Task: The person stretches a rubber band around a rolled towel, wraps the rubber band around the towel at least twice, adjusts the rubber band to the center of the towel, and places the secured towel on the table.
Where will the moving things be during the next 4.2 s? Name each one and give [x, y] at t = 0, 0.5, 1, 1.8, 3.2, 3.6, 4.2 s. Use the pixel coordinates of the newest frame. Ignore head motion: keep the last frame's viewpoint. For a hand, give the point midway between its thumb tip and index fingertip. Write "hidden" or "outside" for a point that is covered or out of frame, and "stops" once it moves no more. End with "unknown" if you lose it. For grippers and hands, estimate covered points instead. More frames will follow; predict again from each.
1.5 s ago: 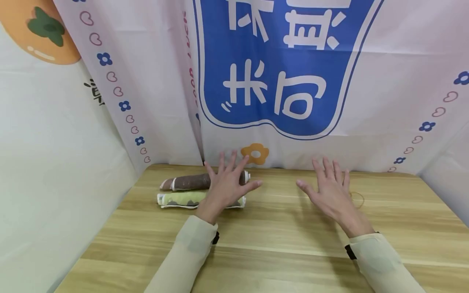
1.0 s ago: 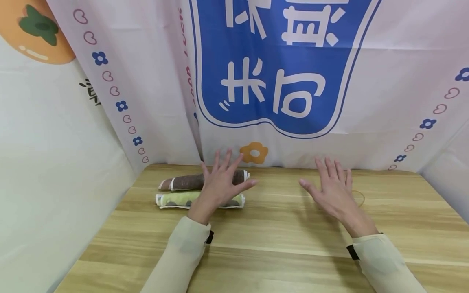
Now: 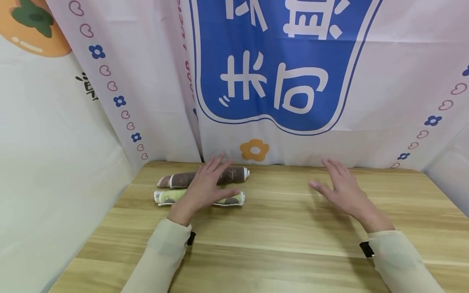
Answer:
left hand: [230, 175] [225, 180] [219, 183] [214, 194] [215, 198] stops
right hand: [310, 171] [321, 171] [329, 176] [350, 184] unknown

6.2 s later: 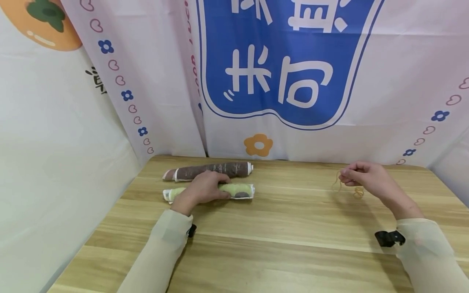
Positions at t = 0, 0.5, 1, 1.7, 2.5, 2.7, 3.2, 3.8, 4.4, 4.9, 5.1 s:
rolled yellow-green towel with gray spots: [209, 193] [213, 193] [216, 193] [222, 194] [230, 195] [232, 196] [240, 198] [244, 201] stops
thin yellow rubber band: [338, 180] [332, 181] [326, 181] [321, 182] [310, 184] [308, 185] [301, 187] [293, 187] [286, 190] [284, 189] [282, 190]
left hand: [226, 191] [230, 190] [234, 189] [240, 191] [247, 191] [249, 192] [257, 196] [262, 199] [266, 196] stops
right hand: [335, 172] [330, 174] [324, 176] [317, 177] [307, 181] [305, 181] [297, 180] [288, 182] [282, 185] [278, 190] [278, 190]

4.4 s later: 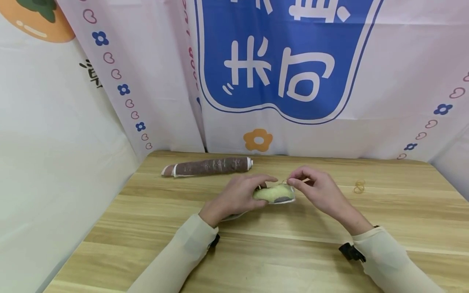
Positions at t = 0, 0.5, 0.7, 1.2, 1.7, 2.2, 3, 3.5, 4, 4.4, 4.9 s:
rolled yellow-green towel with gray spots: [248, 199] [245, 199] [245, 199] [245, 199] [244, 199] [243, 198] [246, 198] [246, 199] [246, 197] [246, 190] [247, 189]
thin yellow rubber band: [287, 186] [284, 185] [282, 185] [282, 185] [283, 187] [282, 188] [283, 187] [281, 188] [283, 184] [282, 176] [277, 177]
left hand: [266, 191] [268, 191] [267, 192] [267, 193] [265, 193] [262, 188] [267, 185] [263, 189] [260, 188] [258, 177] [258, 172]
right hand: [282, 181] [278, 186] [278, 186] [278, 186] [282, 191] [282, 198] [280, 192] [279, 193] [284, 189] [283, 189] [277, 192]

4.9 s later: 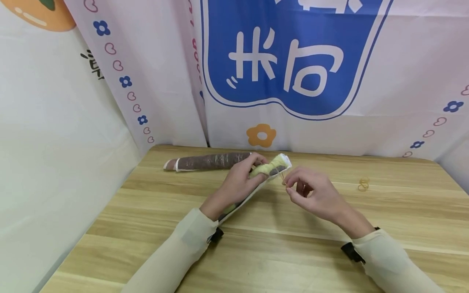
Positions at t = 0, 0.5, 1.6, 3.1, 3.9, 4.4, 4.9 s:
thin yellow rubber band: [281, 174] [278, 175] [279, 171] [271, 171] [284, 170] stops
right hand: [281, 189] [274, 192] [280, 184] [269, 203] [282, 167] [287, 166] [286, 164]

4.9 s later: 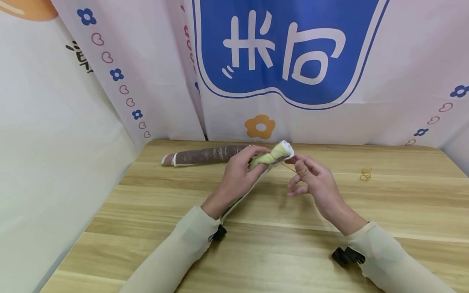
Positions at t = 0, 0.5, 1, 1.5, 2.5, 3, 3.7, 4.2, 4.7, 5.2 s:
rolled yellow-green towel with gray spots: [251, 175] [251, 177] [247, 179] [247, 181] [252, 184] stops
thin yellow rubber band: [287, 166] [288, 169] [283, 171] [285, 177] [287, 181] [286, 182] [282, 176] [276, 169] [273, 164] [274, 164]
left hand: [263, 158] [268, 163] [268, 171] [270, 179] [274, 182] [274, 182] [269, 169] [264, 161] [261, 159] [260, 159]
right hand: [285, 158] [283, 161] [279, 166] [275, 178] [274, 185] [274, 185] [274, 184] [273, 180] [271, 176] [272, 180]

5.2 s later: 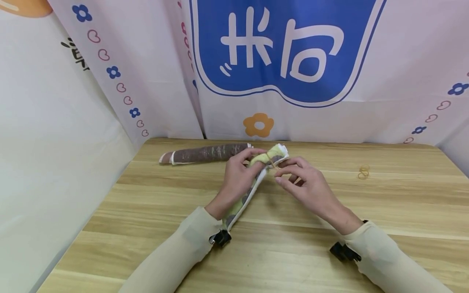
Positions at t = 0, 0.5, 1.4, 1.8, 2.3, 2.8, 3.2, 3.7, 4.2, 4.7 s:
rolled yellow-green towel with gray spots: [248, 181] [248, 183] [249, 186] [253, 187] [256, 188] [248, 183] [249, 177] [252, 176] [248, 178] [247, 183]
left hand: [259, 157] [255, 153] [255, 153] [263, 157] [268, 158] [255, 152] [259, 151] [264, 152] [257, 153] [258, 157]
right hand: [270, 178] [278, 180] [275, 176] [276, 169] [277, 168] [280, 181] [278, 174] [278, 179] [274, 189] [273, 188]

